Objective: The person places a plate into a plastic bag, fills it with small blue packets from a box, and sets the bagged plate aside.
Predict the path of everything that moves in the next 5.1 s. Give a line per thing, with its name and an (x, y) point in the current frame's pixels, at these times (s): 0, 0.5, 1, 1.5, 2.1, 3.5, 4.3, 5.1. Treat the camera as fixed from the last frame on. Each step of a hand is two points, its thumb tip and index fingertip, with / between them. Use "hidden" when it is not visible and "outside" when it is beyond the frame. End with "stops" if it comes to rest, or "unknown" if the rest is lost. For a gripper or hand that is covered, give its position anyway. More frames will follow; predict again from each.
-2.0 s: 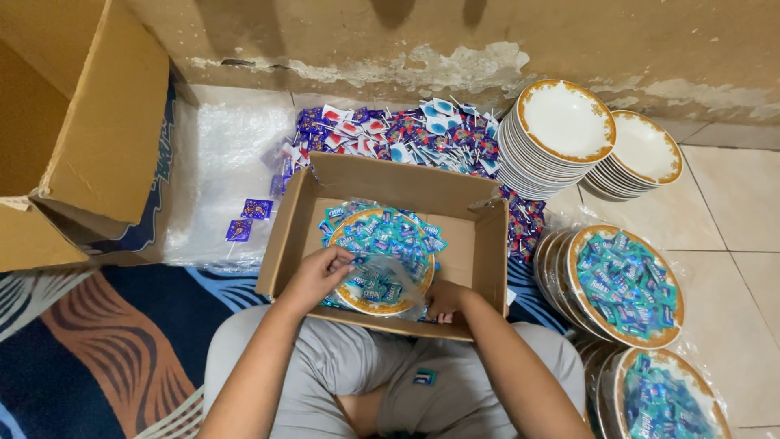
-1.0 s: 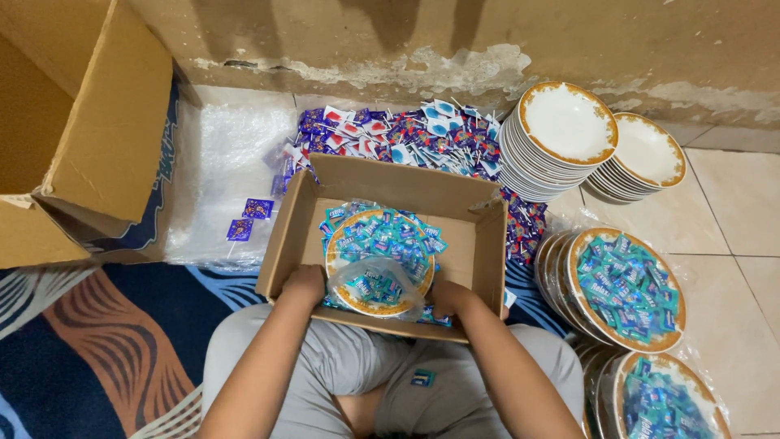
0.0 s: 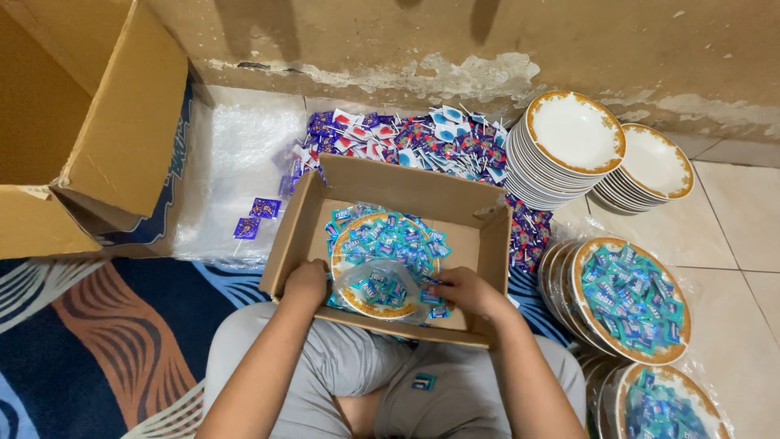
handful of small blue packets: (430, 284) (441, 248) (439, 241) (448, 234) (448, 231) hidden hidden hidden
handful of small blue packets: hidden hidden hidden hidden hidden (330, 237) (332, 241) (359, 273)
left hand: (316, 279)/(321, 273) (313, 273)/(318, 273) (315, 262)/(321, 258) (333, 245)/(337, 238) (362, 262)/(370, 249) (340, 242)/(338, 235) (342, 247)/(341, 239) (371, 289)/(373, 270)
right hand: (431, 288)/(428, 287) (445, 254)/(442, 244) (438, 245)/(442, 241) (452, 241)/(453, 241) (452, 238)/(454, 237) (403, 277)/(400, 266) (420, 330)/(421, 318) (443, 314)/(440, 303)

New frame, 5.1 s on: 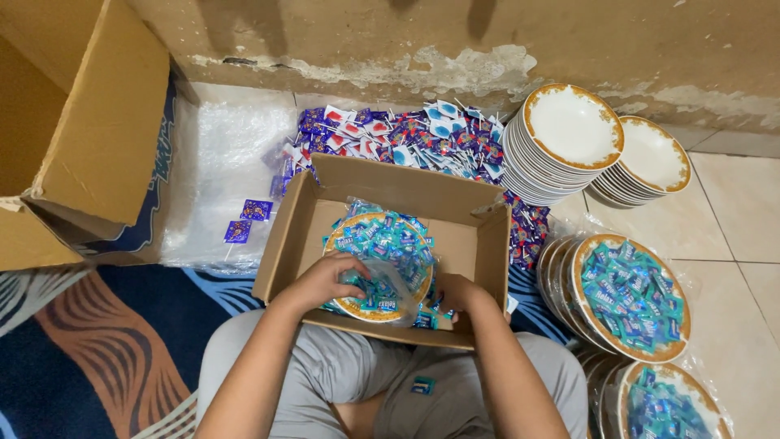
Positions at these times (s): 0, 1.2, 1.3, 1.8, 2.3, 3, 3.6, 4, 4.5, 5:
white plate with gold rim: (378, 267) (376, 268) (369, 271) (356, 274) (357, 265) (370, 263) stops
clear plastic bag: (384, 273) (383, 277) (379, 275) (362, 273) (366, 261) (383, 278) stops
handful of small blue packets: hidden hidden hidden hidden hidden (452, 268) (400, 278) (383, 265) (354, 285) hidden
left hand: (366, 295)/(367, 275) (372, 272)/(367, 267) (369, 268)/(359, 265) (331, 254)/(326, 263) (338, 245)/(332, 254) (367, 270)/(370, 249) (399, 283)/(403, 258) (383, 278)/(384, 254) (355, 295)/(361, 277) (344, 275)/(353, 268)
right hand: (440, 317)/(437, 305) (404, 277)/(397, 271) (434, 259)/(427, 255) (399, 293)/(397, 268) (418, 312)/(409, 295) (455, 273)/(447, 266) (408, 288)/(395, 264) (444, 266)/(434, 262) (443, 304)/(449, 294) (440, 283)/(434, 274)

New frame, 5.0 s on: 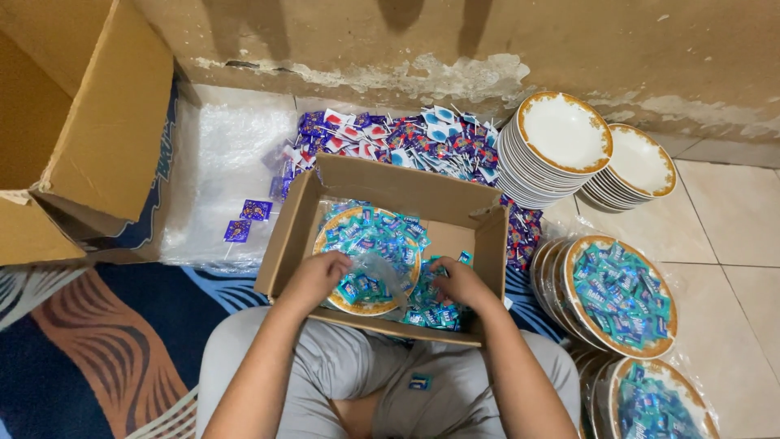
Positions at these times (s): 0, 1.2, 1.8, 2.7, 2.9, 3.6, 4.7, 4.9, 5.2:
handful of small blue packets: hidden hidden (441, 285) (440, 268) (447, 265) (409, 291) hidden hidden hidden
left hand: (342, 272)/(351, 266) (336, 261)/(342, 255) (364, 268)/(374, 260) (381, 273)/(386, 255) (375, 267)/(378, 250) (348, 258)/(348, 237) (341, 263)/(347, 247) (347, 266)/(353, 251) (363, 275)/(372, 261)
right hand: (436, 281)/(429, 272) (436, 302)/(430, 276) (438, 298)/(438, 284) (442, 278)/(431, 269) (453, 273)/(443, 261) (408, 298)/(397, 284) (433, 299)/(428, 271) (434, 317)/(422, 288) (436, 285)/(431, 283)

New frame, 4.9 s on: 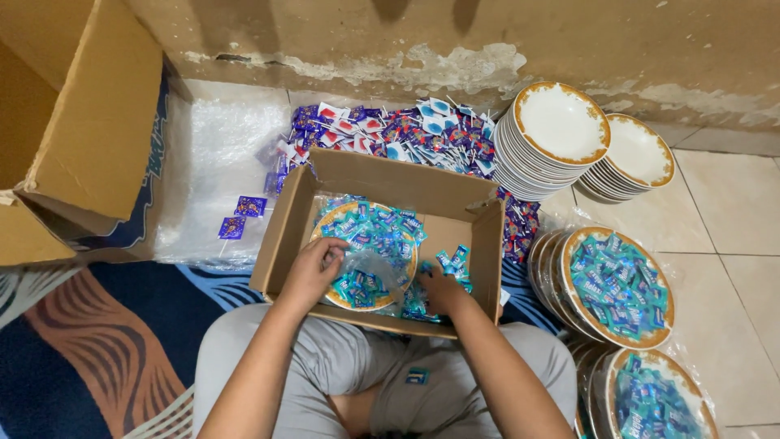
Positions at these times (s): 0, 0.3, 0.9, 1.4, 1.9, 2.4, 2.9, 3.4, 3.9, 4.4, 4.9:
white plate with gold rim: (364, 256) (364, 256) (364, 256) (364, 256) (364, 256) (364, 256) (362, 260) (368, 261) (377, 301) (384, 307) (383, 312)
clear plastic bag: (368, 265) (368, 265) (368, 265) (368, 265) (368, 265) (368, 265) (363, 271) (365, 284) (375, 363) (376, 400) (374, 429)
handful of small blue packets: hidden (439, 272) (402, 287) (374, 281) (348, 264) (355, 291) hidden hidden hidden hidden hidden
left hand: (341, 264)/(348, 249) (358, 273)/(367, 259) (397, 281)/(402, 262) (381, 273)/(388, 254) (348, 263)/(355, 245) (356, 296)/(363, 283) (336, 287)/(326, 266) (318, 286)/(311, 286) (314, 357)/(316, 356) (316, 382)/(320, 375) (303, 403)/(319, 401)
right hand: (431, 314)/(419, 284) (432, 282)/(427, 280) (417, 269)/(403, 258) (440, 254)/(427, 248) (428, 304)/(431, 300) (404, 301)/(396, 285) (398, 300)/(399, 288) (426, 298)/(430, 294) (450, 361)/(457, 362) (465, 372)/(462, 371) (478, 378)/(465, 365)

